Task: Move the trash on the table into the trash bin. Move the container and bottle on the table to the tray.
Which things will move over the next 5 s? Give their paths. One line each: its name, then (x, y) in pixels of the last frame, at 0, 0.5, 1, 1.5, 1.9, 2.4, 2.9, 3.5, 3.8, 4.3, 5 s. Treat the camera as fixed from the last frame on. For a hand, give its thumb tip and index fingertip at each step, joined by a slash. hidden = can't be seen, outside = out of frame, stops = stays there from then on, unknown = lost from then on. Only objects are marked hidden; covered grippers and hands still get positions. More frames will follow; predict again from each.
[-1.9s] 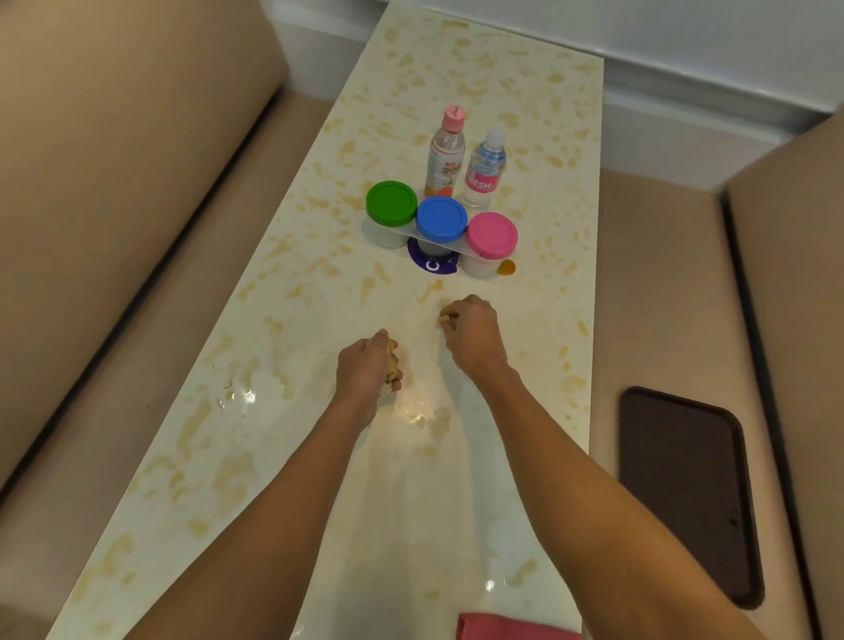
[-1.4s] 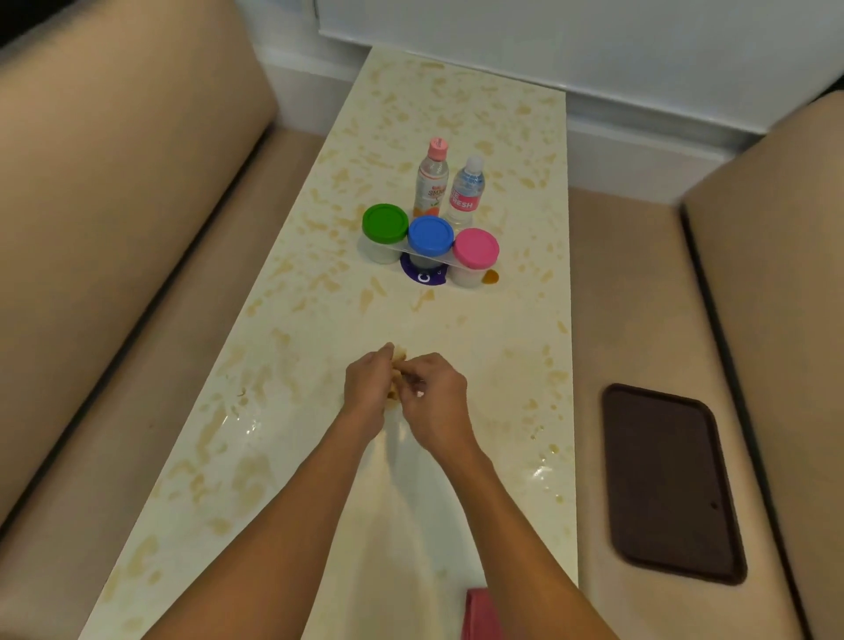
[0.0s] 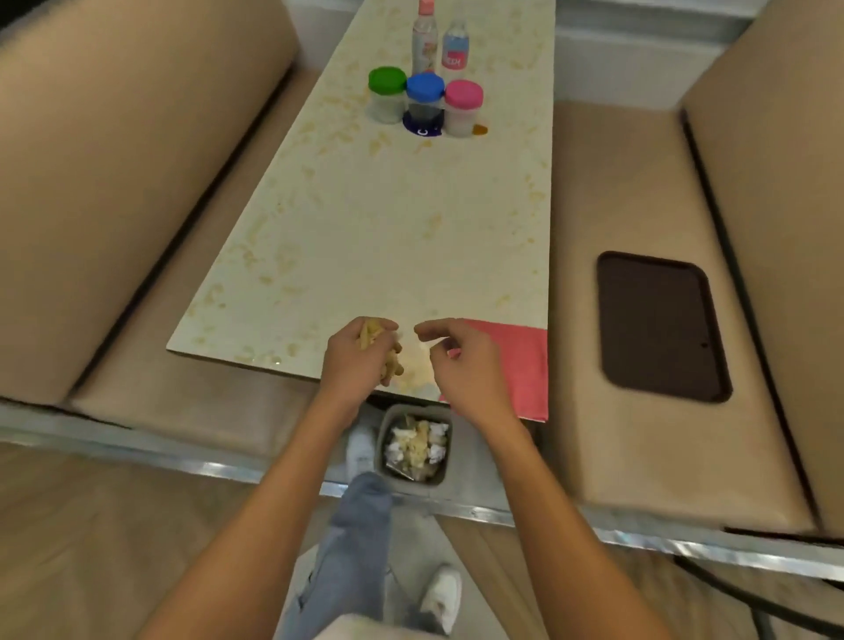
handful of yellow food scraps: (377, 346) (378, 469) (413, 440) (417, 452) (417, 452) (417, 452) (417, 452) (417, 452) (417, 452) hidden hidden
left hand: (393, 335)/(397, 331) (390, 467)/(396, 460) (414, 449)/(413, 436) (418, 464)/(419, 435) (420, 471)/(422, 435) (414, 464)/(419, 441) (440, 440)/(455, 429) (582, 359)/(590, 342) (573, 312)/(581, 295) (523, 158)/(523, 148) (436, 89)/(424, 84)
right hand: (441, 351)/(416, 329) (434, 486)/(419, 471) (425, 471)/(438, 448) (417, 483)/(452, 441) (421, 478)/(451, 441) (421, 477)/(441, 446) (473, 460)/(489, 425) (644, 394)/(653, 347) (634, 331)/(639, 291) (583, 169)/(585, 136) (491, 93)/(495, 69)

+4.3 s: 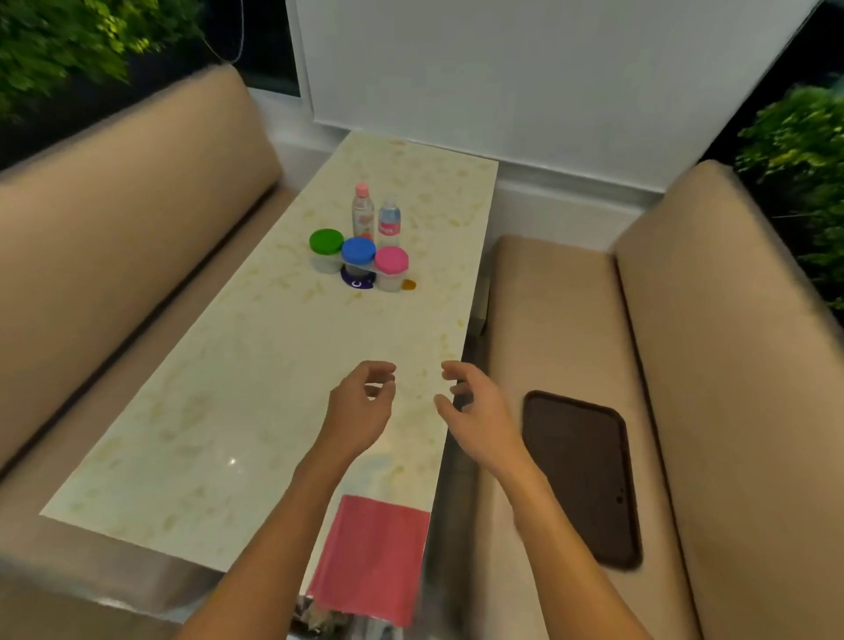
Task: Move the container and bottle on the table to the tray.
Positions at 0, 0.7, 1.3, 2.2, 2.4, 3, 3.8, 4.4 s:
three-jar container with green, blue and pink lids: (359, 257) (359, 257) (359, 256) (408, 268) (446, 291) (564, 379) (578, 431) (582, 465)
left hand: (389, 378)/(392, 365) (351, 274)/(343, 266) (338, 246)/(318, 244) (384, 258)/(348, 254) (422, 283)/(390, 269) (544, 374)/(517, 355) (568, 428)/(535, 412) (562, 464)/(537, 446)
right hand: (438, 395)/(444, 362) (400, 279)/(408, 256) (383, 278)/(394, 252) (441, 297)/(450, 257) (480, 324)/(489, 282) (595, 418)/(611, 375) (611, 452)/(615, 419) (609, 482)/(615, 449)

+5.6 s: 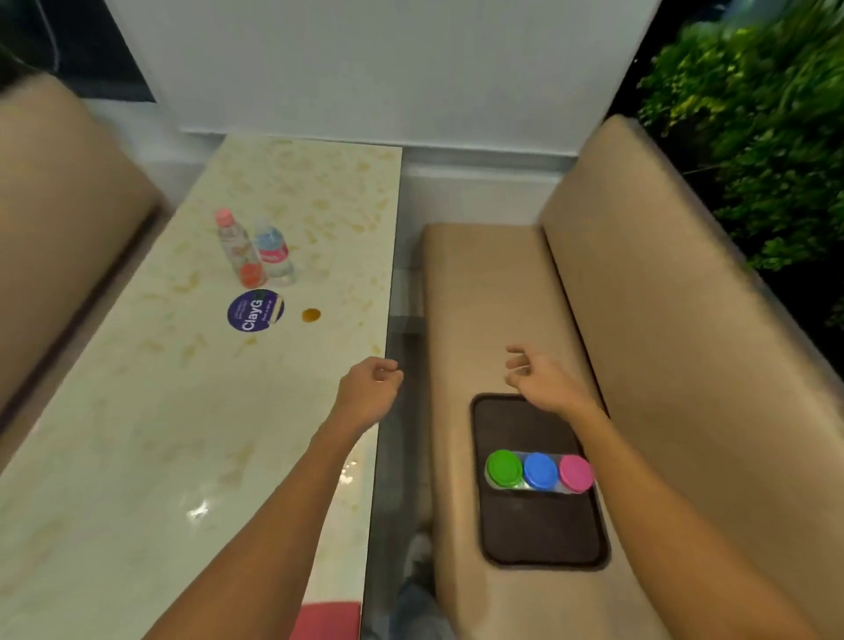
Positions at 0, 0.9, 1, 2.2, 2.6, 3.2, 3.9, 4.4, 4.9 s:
pink-capped bottle with orange drink: (239, 249) (239, 249) (239, 249) (236, 245) (236, 246) (271, 260) (455, 352) (496, 383) (511, 409)
white-capped water bottle: (274, 252) (274, 252) (274, 252) (282, 247) (289, 246) (330, 256) (515, 358) (550, 390) (545, 415)
left hand: (397, 370)/(395, 364) (237, 252)/(217, 249) (240, 251)/(217, 249) (253, 256)/(209, 248) (252, 253)/(231, 247) (295, 275)/(270, 260) (474, 377)/(456, 351) (510, 396)/(494, 382) (519, 423)/(507, 405)
right hand: (508, 382)/(506, 356) (283, 251)/(287, 225) (272, 248)/(283, 221) (270, 252)/(280, 234) (278, 254)/(287, 235) (313, 266)/(327, 247) (496, 363)/(514, 348) (535, 391)/(552, 381) (533, 418)/(547, 405)

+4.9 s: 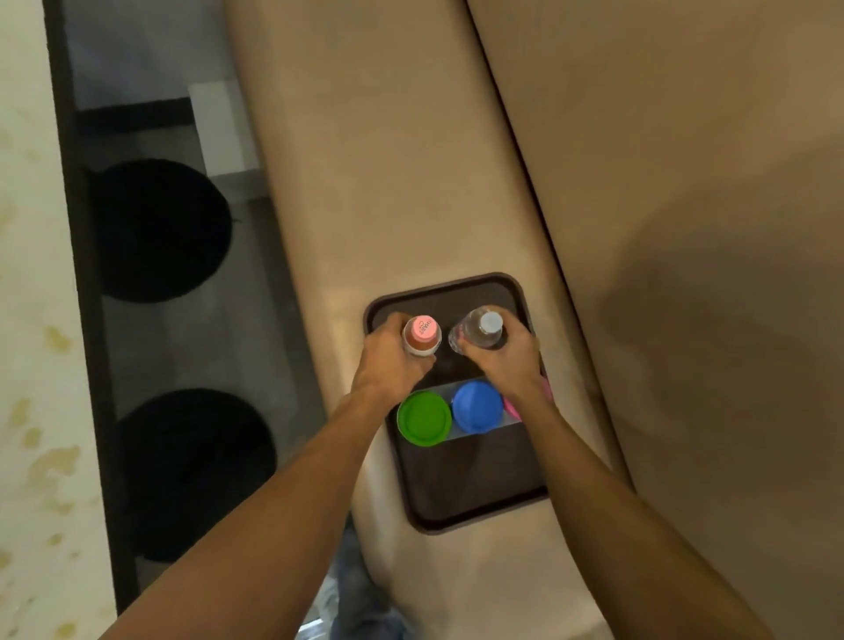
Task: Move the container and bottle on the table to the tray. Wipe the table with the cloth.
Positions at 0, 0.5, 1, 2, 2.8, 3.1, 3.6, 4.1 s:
left hand: (437, 357)/(416, 327) (437, 373)/(412, 325) (350, 451)/(347, 426) outside outside outside outside outside
right hand: (459, 344)/(479, 316) (461, 357)/(488, 315) (471, 430)/(498, 383) outside outside outside outside outside

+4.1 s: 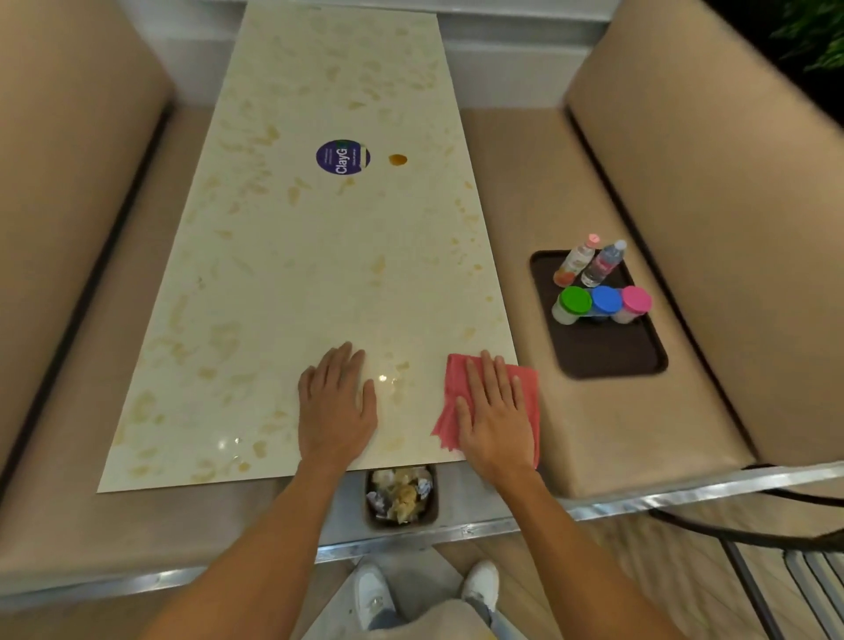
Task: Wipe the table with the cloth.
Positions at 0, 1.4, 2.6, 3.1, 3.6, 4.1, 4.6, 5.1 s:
folded red cloth: (489, 408) (498, 376) (481, 362) (489, 344) (489, 400) (451, 404) (460, 406) (442, 399)
left hand: (365, 384)/(356, 355) (367, 383)/(358, 350) (366, 382)/(357, 349) (366, 382)/(356, 349) (366, 385)/(358, 352) (323, 388)/(310, 352) stops
right hand: (465, 397)/(479, 361) (478, 376)/(485, 339) (450, 369)/(452, 328) (465, 341)/(479, 307) (456, 401)/(461, 361) (410, 406)/(411, 364) (422, 396)/(427, 357) (403, 373)/(420, 339)

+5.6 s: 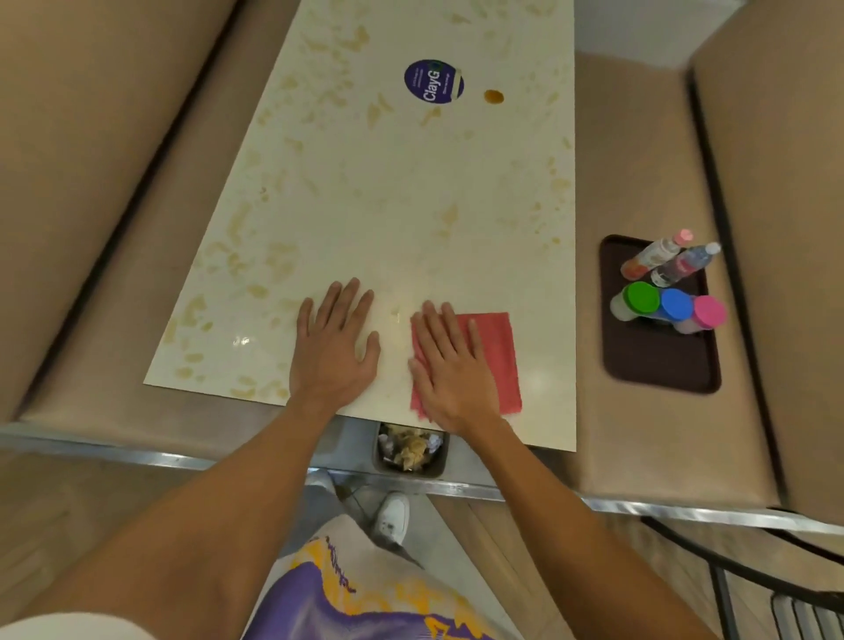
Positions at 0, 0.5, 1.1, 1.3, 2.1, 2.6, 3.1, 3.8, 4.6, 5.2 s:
folded red cloth: (466, 366) (478, 361) (504, 336) (468, 325) (452, 300) (468, 311) (461, 336) (456, 350) (444, 341) (404, 324)
left hand: (371, 333)/(363, 290) (371, 331)/(363, 288) (366, 329)/(362, 289) (366, 330)/(363, 289) (365, 331)/(362, 290) (359, 328)/(358, 292) (295, 314)/(290, 278) stops
right hand: (419, 354)/(428, 312) (432, 364)/(432, 320) (469, 304)/(492, 272) (424, 316)/(429, 276) (407, 288)/(414, 250) (426, 304)/(429, 265) (417, 333)/(420, 292) (420, 323)/(443, 287) (406, 316)/(426, 278) (361, 312)/(371, 272)

